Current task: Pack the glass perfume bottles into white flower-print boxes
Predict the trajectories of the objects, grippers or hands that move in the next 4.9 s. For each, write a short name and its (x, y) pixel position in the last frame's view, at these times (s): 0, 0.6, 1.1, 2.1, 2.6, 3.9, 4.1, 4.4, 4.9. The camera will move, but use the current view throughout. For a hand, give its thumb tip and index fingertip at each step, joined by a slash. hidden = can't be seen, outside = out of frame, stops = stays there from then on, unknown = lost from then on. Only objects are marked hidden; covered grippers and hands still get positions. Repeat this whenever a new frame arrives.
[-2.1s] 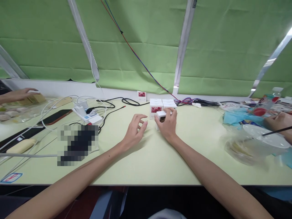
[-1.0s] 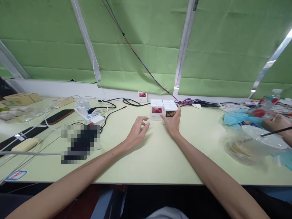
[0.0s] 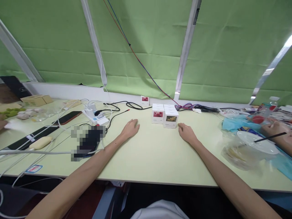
white box with yellow flower print: (171, 120) (171, 120) (171, 120) (172, 119) (153, 126) (153, 127) (152, 128) (151, 130) (151, 133)
left hand: (139, 125)/(139, 123) (139, 125)/(140, 126) (139, 125)/(140, 125) (151, 129)/(151, 128) (150, 126)/(151, 121) (146, 121)/(147, 122) (143, 118)/(145, 124) (143, 129)/(146, 125) (141, 135)/(145, 132)
right hand: (181, 128)/(177, 126) (180, 127)/(177, 126) (183, 121)/(183, 117) (166, 125)/(178, 116) (152, 135)/(158, 115) (152, 139)/(153, 119) (153, 140)/(153, 121) (153, 140)/(152, 123) (155, 145)/(151, 125)

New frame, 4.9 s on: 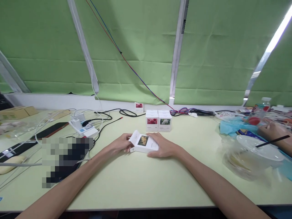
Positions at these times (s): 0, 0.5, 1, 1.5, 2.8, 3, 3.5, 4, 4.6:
white box with yellow flower print: (146, 143) (146, 145) (148, 142) (155, 135) (149, 132) (149, 131) (149, 132) (150, 135) (149, 135)
white cardboard insert: hidden hidden (135, 145) (133, 138) (140, 143) stops
left hand: (133, 146)/(139, 142) (134, 147)/(137, 145) (131, 144)/(136, 138) (124, 137)/(128, 136) (140, 137)/(146, 128) (140, 136)/(145, 127) (140, 136)/(144, 131) (141, 136)/(146, 131) (140, 136)/(144, 132)
right hand: (149, 158)/(145, 134) (150, 159)/(144, 138) (152, 154)/(151, 135) (157, 144)/(157, 130) (156, 128)/(157, 124) (157, 128)/(158, 124) (157, 126)/(157, 125) (154, 130)/(156, 130) (156, 127)/(158, 135)

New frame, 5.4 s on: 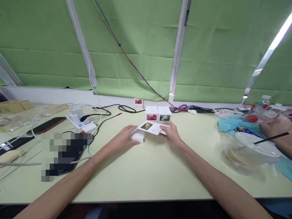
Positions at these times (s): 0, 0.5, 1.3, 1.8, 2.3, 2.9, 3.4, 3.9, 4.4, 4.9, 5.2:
white box with yellow flower print: (150, 127) (149, 126) (147, 127) (145, 133) (145, 125) (144, 126) (148, 128) (166, 135) (186, 129) (186, 123) (188, 121)
white cardboard insert: (138, 137) (131, 137) (140, 138) (141, 139) (143, 140) (144, 140) (141, 138) (155, 143) (181, 140) (179, 127) (183, 125)
round glass perfume bottle with gold cap: hidden (137, 136) (136, 134) (136, 135) (136, 137) (134, 136) (128, 131) (131, 130) (134, 125) stops
left hand: (140, 142)/(140, 128) (132, 126)/(127, 122) (143, 136)/(139, 123) (138, 139)/(133, 118) (140, 143)/(139, 126) (138, 142)/(138, 127) (131, 136)/(132, 119) (131, 134)/(137, 124) (139, 134)/(144, 133) (141, 131)/(135, 116) (138, 129)/(135, 119)
right hand: (160, 127)/(164, 123) (161, 125)/(163, 123) (158, 126)/(160, 124) (153, 127)/(156, 126) (155, 123)/(156, 124) (153, 124)/(155, 125) (158, 125)/(159, 124) (173, 127)/(176, 126) (195, 120)/(197, 118) (196, 124)/(199, 125) (193, 122)/(201, 121)

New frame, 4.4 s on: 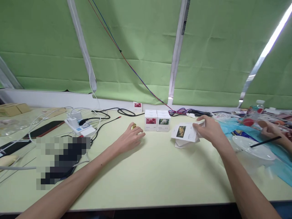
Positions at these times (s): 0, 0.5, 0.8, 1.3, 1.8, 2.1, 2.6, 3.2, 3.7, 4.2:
white box with yellow flower print: (185, 133) (185, 127) (187, 125) (195, 127) stops
white box with red flower print: (151, 123) (151, 123) (151, 123) (151, 123) (155, 123) (155, 122) (158, 134) (156, 137) (156, 140) (156, 140)
white cardboard insert: (181, 144) (178, 131) (182, 129) stops
round glass perfume bottle with gold cap: (134, 129) (136, 133) (136, 131) (141, 126) stops
left hand: (139, 138)/(143, 137) (141, 135)/(135, 120) (138, 133)/(135, 123) (142, 122)/(137, 113) (156, 120)/(156, 115) (153, 120)/(153, 122) (162, 125)/(154, 128) (156, 133)/(149, 131) (156, 136)/(145, 135) (157, 136)/(143, 138)
right hand: (194, 124)/(196, 122) (195, 128)/(198, 128) (192, 126)/(199, 124) (186, 126)/(191, 115) (167, 135)/(162, 127) (163, 138)/(158, 130) (153, 140)/(162, 121) (150, 147)/(158, 123) (152, 152)/(157, 123) (152, 154)/(156, 124)

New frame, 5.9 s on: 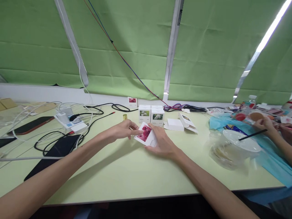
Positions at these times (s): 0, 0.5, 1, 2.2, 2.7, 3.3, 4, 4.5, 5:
white box with red flower print: (146, 135) (144, 140) (142, 140) (144, 141) (146, 142) (158, 138) (161, 136) stops
white cardboard insert: hidden hidden hidden hidden (131, 145) (132, 142) (136, 135) (139, 133) (138, 135)
left hand: (146, 133)/(141, 136) (145, 137)/(140, 138) (140, 133)/(134, 138) (133, 148)/(135, 143) (137, 148)/(140, 145) (125, 141)/(123, 142) (137, 130)/(134, 135) (143, 130)/(141, 129) (143, 127)/(141, 130)
right hand: (145, 147)/(146, 124) (153, 138)/(154, 138) (159, 138)/(156, 134) (150, 151)/(149, 132) (151, 152)/(150, 132) (164, 148)/(162, 130) (167, 146)/(166, 130) stops

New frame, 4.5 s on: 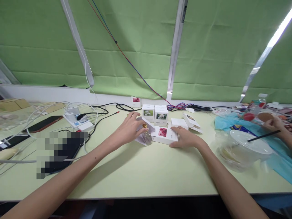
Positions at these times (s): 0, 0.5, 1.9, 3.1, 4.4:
white box with red flower print: (165, 134) (164, 134) (162, 134) (188, 110) (176, 117)
white cardboard insert: (144, 132) (142, 134) (115, 123) (161, 135) (163, 137)
round glass perfume bottle with gold cap: (146, 136) (146, 134) (125, 124) stops
left hand: (148, 129)/(146, 129) (147, 127)/(145, 129) (124, 117)/(127, 116) (155, 141)/(156, 129) (163, 117)/(161, 113)
right hand: (170, 145)/(170, 130) (169, 145)/(170, 130) (168, 144)/(169, 129) (189, 111)/(185, 120) (164, 140)/(167, 141)

